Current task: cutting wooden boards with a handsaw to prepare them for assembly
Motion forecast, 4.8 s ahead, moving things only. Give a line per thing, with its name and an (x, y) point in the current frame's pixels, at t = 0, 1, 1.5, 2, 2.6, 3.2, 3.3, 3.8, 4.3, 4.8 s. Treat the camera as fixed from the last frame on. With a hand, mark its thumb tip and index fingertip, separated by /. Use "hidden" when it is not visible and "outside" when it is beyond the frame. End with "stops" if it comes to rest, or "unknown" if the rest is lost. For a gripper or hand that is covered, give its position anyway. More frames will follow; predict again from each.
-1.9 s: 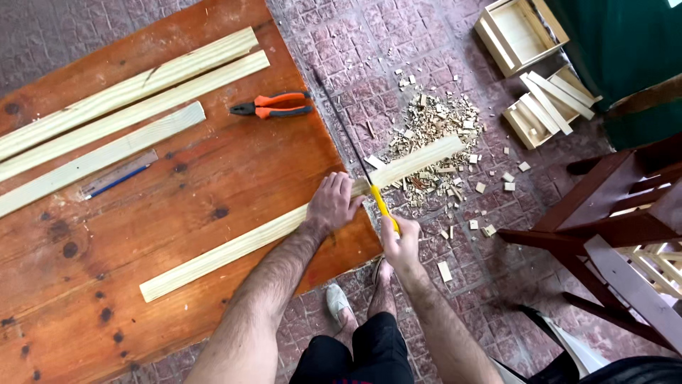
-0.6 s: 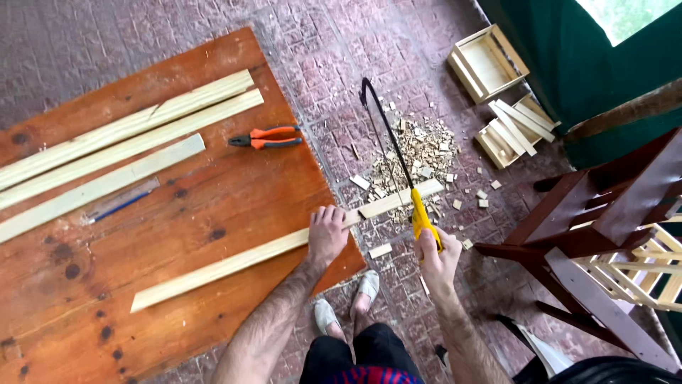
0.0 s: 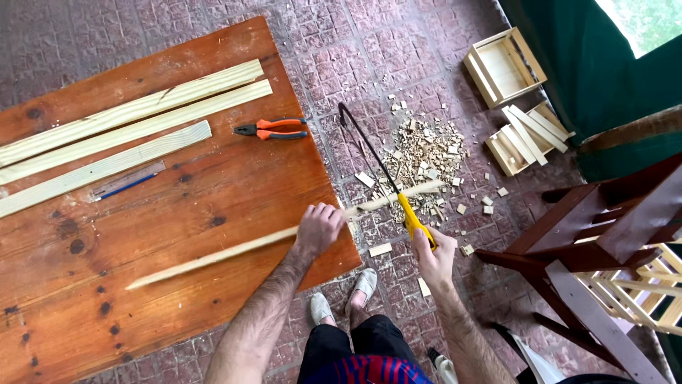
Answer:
yellow-handled hacksaw: (392, 185) (356, 192) (343, 201) (339, 178) (325, 168) (343, 188) (344, 191) (341, 190) (350, 191) (347, 185)
left hand: (344, 219)/(339, 211) (343, 212)/(335, 194) (342, 211)/(337, 193) (343, 211)/(337, 196) (345, 212)/(339, 195) (343, 211)/(338, 192) (344, 212)/(338, 192) (344, 214)/(340, 193) (345, 210)/(339, 190) (344, 213)/(338, 196)
right hand: (417, 227)/(415, 255) (374, 240)/(376, 236) (355, 246)/(353, 224) (334, 201)/(335, 186) (326, 194)/(329, 180) (347, 221)/(351, 203) (349, 227)/(353, 208) (352, 234)/(354, 216) (365, 241)/(369, 223) (364, 237)/(368, 223)

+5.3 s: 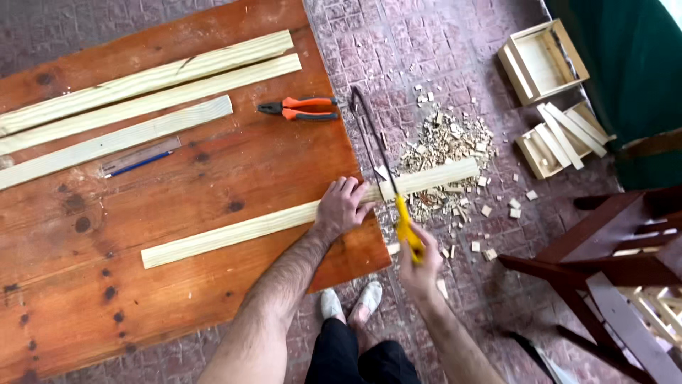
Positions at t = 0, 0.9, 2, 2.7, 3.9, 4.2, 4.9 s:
yellow-handled hacksaw: (394, 187) (396, 216) (398, 213) (396, 206) (388, 175) (388, 193) (398, 218)
right hand: (403, 242)/(413, 228) (411, 274)/(412, 261) (409, 273)/(418, 258) (412, 266)/(412, 240) (405, 234)/(402, 209) (405, 251)/(402, 224) (408, 274)/(409, 245)

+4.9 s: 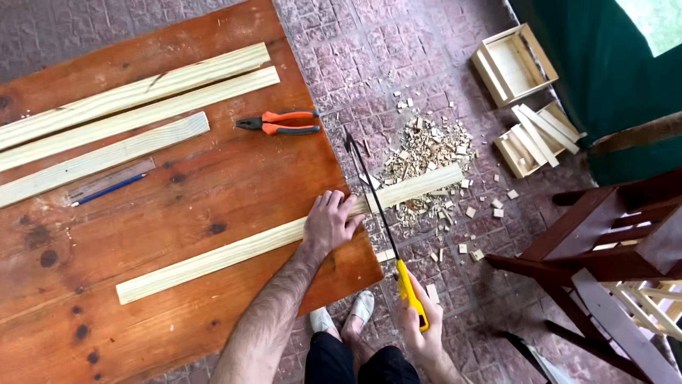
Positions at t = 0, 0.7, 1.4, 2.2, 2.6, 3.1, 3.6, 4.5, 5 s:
yellow-handled hacksaw: (390, 239) (380, 197) (383, 166) (466, 189) (472, 197) (464, 202) (409, 211) (388, 227) (387, 236)
long pale wooden board: (292, 231) (294, 231) (297, 232) (287, 229) (291, 234) (290, 233) (294, 237) (300, 253) (301, 248)
left hand: (362, 218)/(354, 198) (363, 217)/(355, 199) (364, 220)/(358, 199) (353, 203)/(346, 201) (355, 207)/(351, 200) (353, 209)/(349, 206) (362, 222)/(352, 205) (371, 228)/(356, 210) (369, 231)/(360, 211)
right hand: (405, 297)/(403, 266) (398, 256)/(393, 229) (403, 207)/(398, 186) (491, 256)/(495, 241) (497, 265)/(502, 250) (490, 267)/(486, 262) (432, 272)/(417, 285) (408, 286)/(406, 308) (413, 294)/(413, 315)

